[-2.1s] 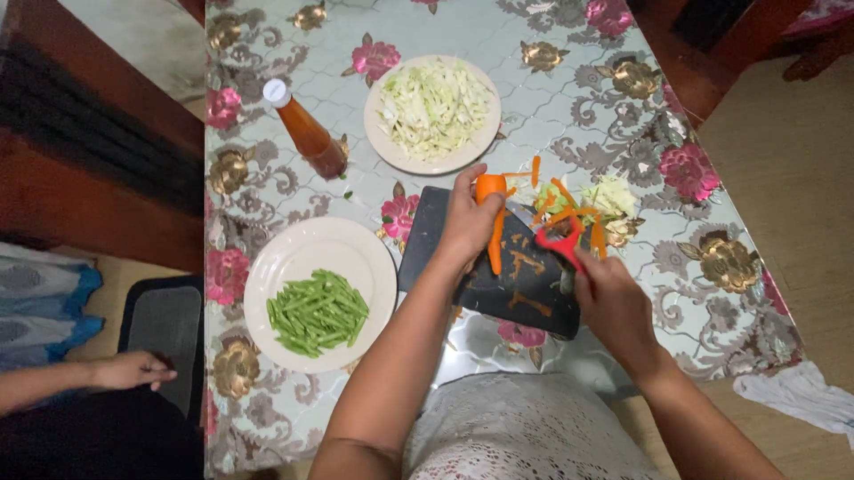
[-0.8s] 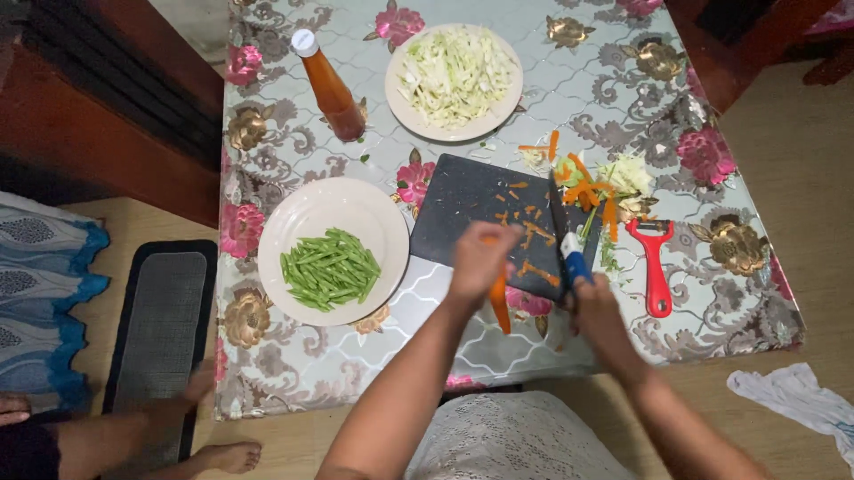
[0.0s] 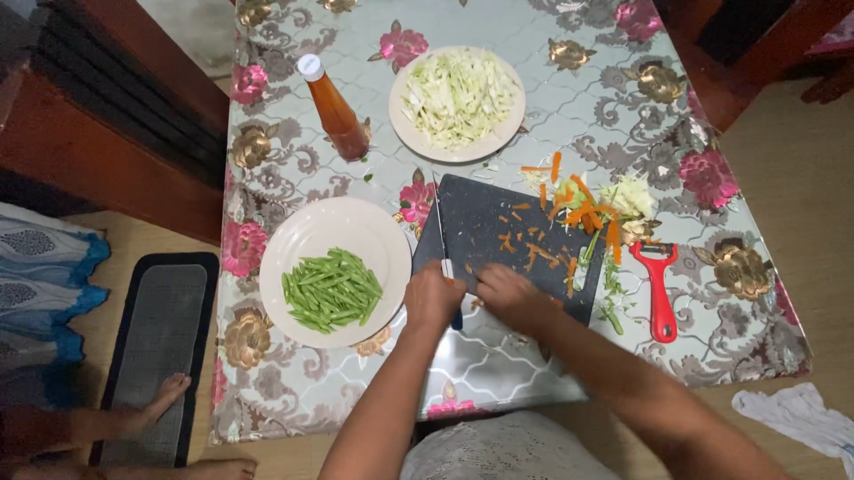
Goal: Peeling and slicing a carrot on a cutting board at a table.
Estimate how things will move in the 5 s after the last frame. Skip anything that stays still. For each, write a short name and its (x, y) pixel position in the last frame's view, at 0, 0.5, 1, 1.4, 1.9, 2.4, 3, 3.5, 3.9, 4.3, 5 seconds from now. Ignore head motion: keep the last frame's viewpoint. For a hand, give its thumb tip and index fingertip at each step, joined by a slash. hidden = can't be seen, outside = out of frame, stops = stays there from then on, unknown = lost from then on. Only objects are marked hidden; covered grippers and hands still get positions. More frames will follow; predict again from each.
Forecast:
blue-handled kitchen knife: (444, 256) (450, 244) (449, 224) (449, 226) (462, 230) (536, 239) (573, 266) (492, 246) (470, 226) (469, 205) (482, 206)
peeled carrot: hidden hidden hidden hidden hidden (484, 350) (485, 231) (498, 252) (503, 251) stops
carrot peelings: (536, 247) (563, 225) (564, 217) (587, 227) (605, 226) (617, 230) stops
cabbage scraps: (628, 200) (628, 200) (628, 200) (628, 200) (611, 168) (619, 181) stops
left hand: (457, 281)/(442, 273) (458, 285)/(445, 280) (453, 284)/(445, 278) (453, 283)/(444, 271) (458, 290)/(445, 279) (527, 280)/(514, 274) (465, 217)/(455, 219) (489, 269)/(489, 241) stops
right hand: (481, 300)/(481, 286) (517, 252)/(515, 248) (559, 207)/(562, 209) (527, 319)/(514, 306) (597, 209)/(592, 207) (526, 255)/(516, 259) (568, 303)/(574, 294) (529, 296)/(535, 306) (526, 304)/(535, 310) (526, 320)/(537, 318) (509, 289)/(519, 289)

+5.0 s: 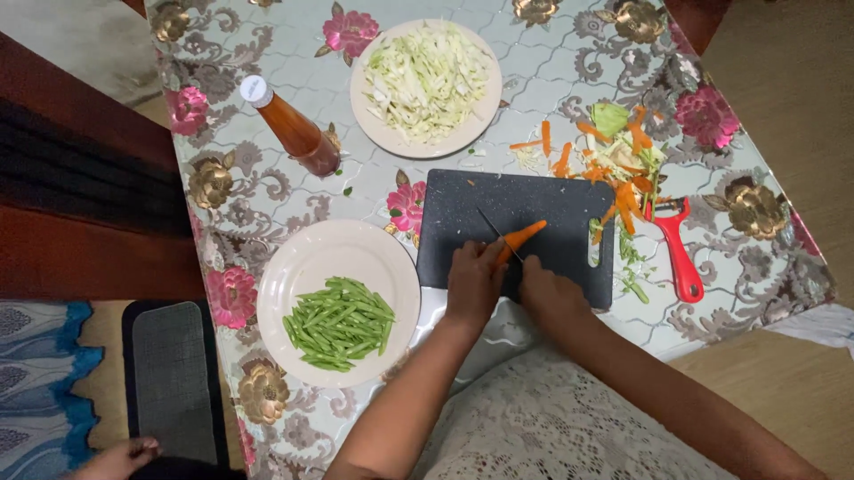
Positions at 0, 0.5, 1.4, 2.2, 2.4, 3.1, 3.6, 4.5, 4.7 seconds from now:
blue-handled kitchen knife: (514, 253) (524, 268) (540, 276) (525, 273) (520, 268) (492, 243) (507, 251) (537, 276) (534, 284)
peeled carrot: (514, 241) (515, 247) (497, 240) (492, 238) (490, 238) (489, 239) (492, 237) (491, 258) (485, 256)
left hand: (502, 269)/(502, 239) (503, 266)/(498, 238) (495, 240)/(491, 234) (490, 239)/(483, 231) (487, 239)/(480, 232) (487, 242)/(482, 234) (487, 241)/(480, 234) (487, 271)/(479, 260) (490, 263)/(470, 251)
right hand: (526, 281)/(536, 280) (539, 296)/(547, 293) (554, 304)/(565, 302) (545, 301)/(548, 289) (538, 301)/(544, 292) (510, 267)/(517, 261) (537, 300)/(539, 283) (553, 308)/(564, 308) (552, 317)/(561, 313)

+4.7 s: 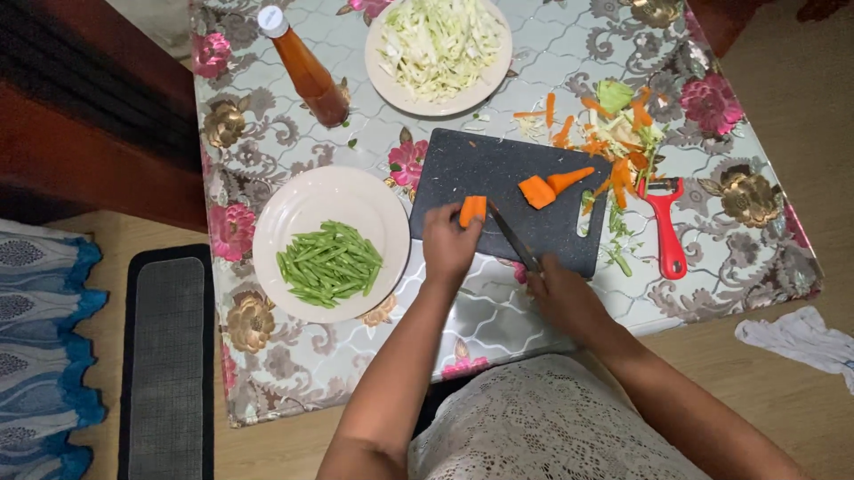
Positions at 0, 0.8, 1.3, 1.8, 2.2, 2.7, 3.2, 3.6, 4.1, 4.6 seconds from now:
blue-handled kitchen knife: (516, 244) (522, 248) (526, 246) (518, 245) (515, 244) (528, 245) (516, 239) (514, 255) (508, 226) (516, 219)
peeled carrot: (472, 212) (479, 215) (487, 217) (485, 221) (483, 221) (489, 220) (489, 217) (480, 210) (483, 203) (492, 206)
left hand: (476, 219)/(459, 207) (475, 217)/(466, 201) (479, 226)/(477, 211) (482, 240)/(488, 215) (487, 238)/(491, 216) (485, 236)/(488, 216) (489, 238)/(487, 195) (478, 221)/(478, 193) (482, 217)/(485, 190) (497, 221)/(489, 188)
right hand: (531, 275)/(540, 275) (533, 283)/(543, 281) (531, 276)/(539, 272) (530, 279)/(539, 280) (533, 282)/(538, 274) (541, 278)/(547, 270) (525, 269)/(526, 272) (527, 288)/(529, 275) (515, 254)/(523, 258) (524, 249)/(536, 256)

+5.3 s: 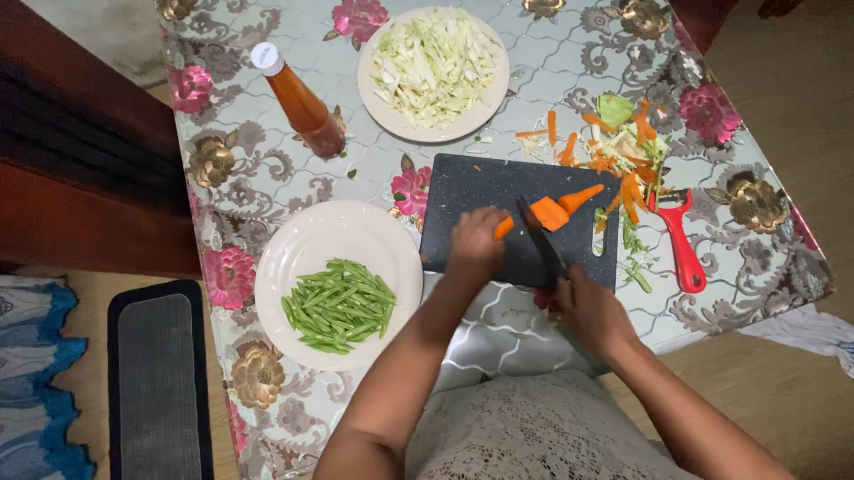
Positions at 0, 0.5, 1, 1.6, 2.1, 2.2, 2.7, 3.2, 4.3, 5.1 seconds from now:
blue-handled kitchen knife: (544, 248) (535, 240) (527, 239) (530, 246) (509, 218) (515, 224) (537, 248) (521, 238) (524, 240) (531, 250)
right hand: (563, 280)/(574, 283) (549, 275)/(563, 279) (542, 289)/(553, 283) (543, 281)/(555, 285) (525, 258)/(534, 254) (531, 263)/(537, 259) (551, 286)/(562, 285) (537, 271)/(546, 269) (540, 284)/(554, 282) (547, 280)/(558, 278)

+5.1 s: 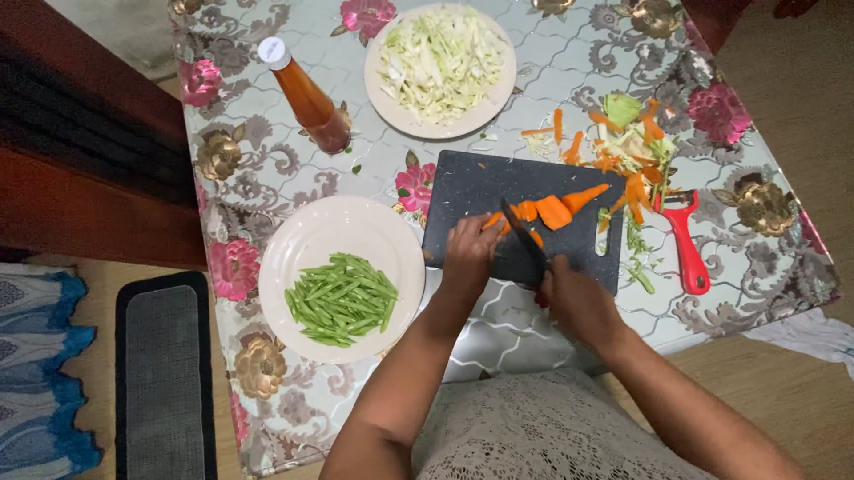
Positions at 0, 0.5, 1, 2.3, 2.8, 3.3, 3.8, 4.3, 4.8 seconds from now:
blue-handled kitchen knife: (531, 248) (531, 253) (530, 255) (526, 254) (511, 233) (511, 239) (523, 255) (516, 243) (524, 250)
left hand: (501, 238)/(503, 218) (495, 236)/(501, 217) (494, 237)/(500, 220) (490, 238)/(497, 221) (490, 240)/(500, 220) (488, 240)/(494, 221) (490, 237)/(496, 219) stops
right hand: (546, 278)/(558, 277) (546, 289)/(559, 288) (548, 289)/(559, 289) (545, 289)/(556, 289) (528, 265)/(538, 266) (527, 268)/(535, 267) (539, 282)/(549, 283) (534, 281)/(542, 275) (543, 283)/(554, 285)

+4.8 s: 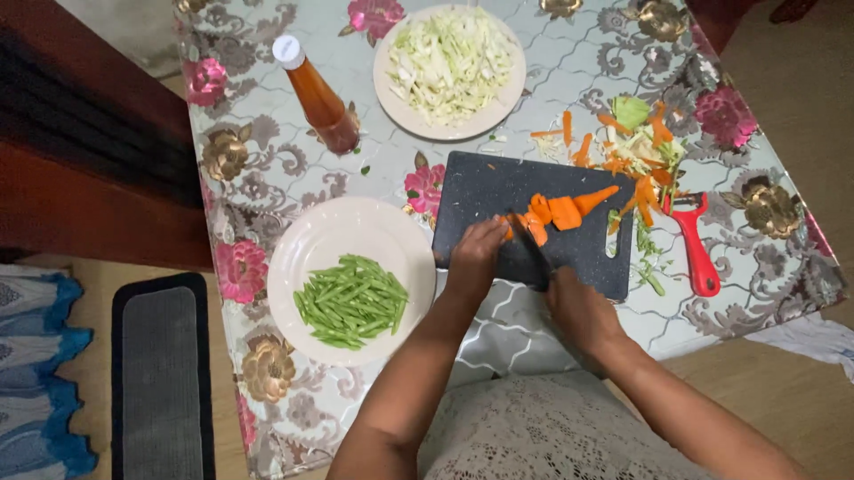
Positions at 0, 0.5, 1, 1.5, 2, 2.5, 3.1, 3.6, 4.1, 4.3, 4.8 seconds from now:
blue-handled kitchen knife: (534, 252) (524, 237) (522, 247) (528, 254) (517, 248) (507, 243) (516, 245) (508, 248) (518, 261) (516, 259) (504, 247)
peeled carrot: (507, 228) (507, 227) (504, 229) (504, 232) (503, 231) (486, 224) (495, 230) stops
right hand: (553, 285)/(564, 287) (547, 297)/(551, 278) (538, 278)/(548, 278) (546, 285)/(556, 291) (531, 285)/(539, 284) (523, 275)/(531, 277) (532, 274)/(546, 271) (528, 279)/(534, 278) (538, 293)/(548, 294) (537, 294)/(547, 295) (517, 279)/(527, 275)

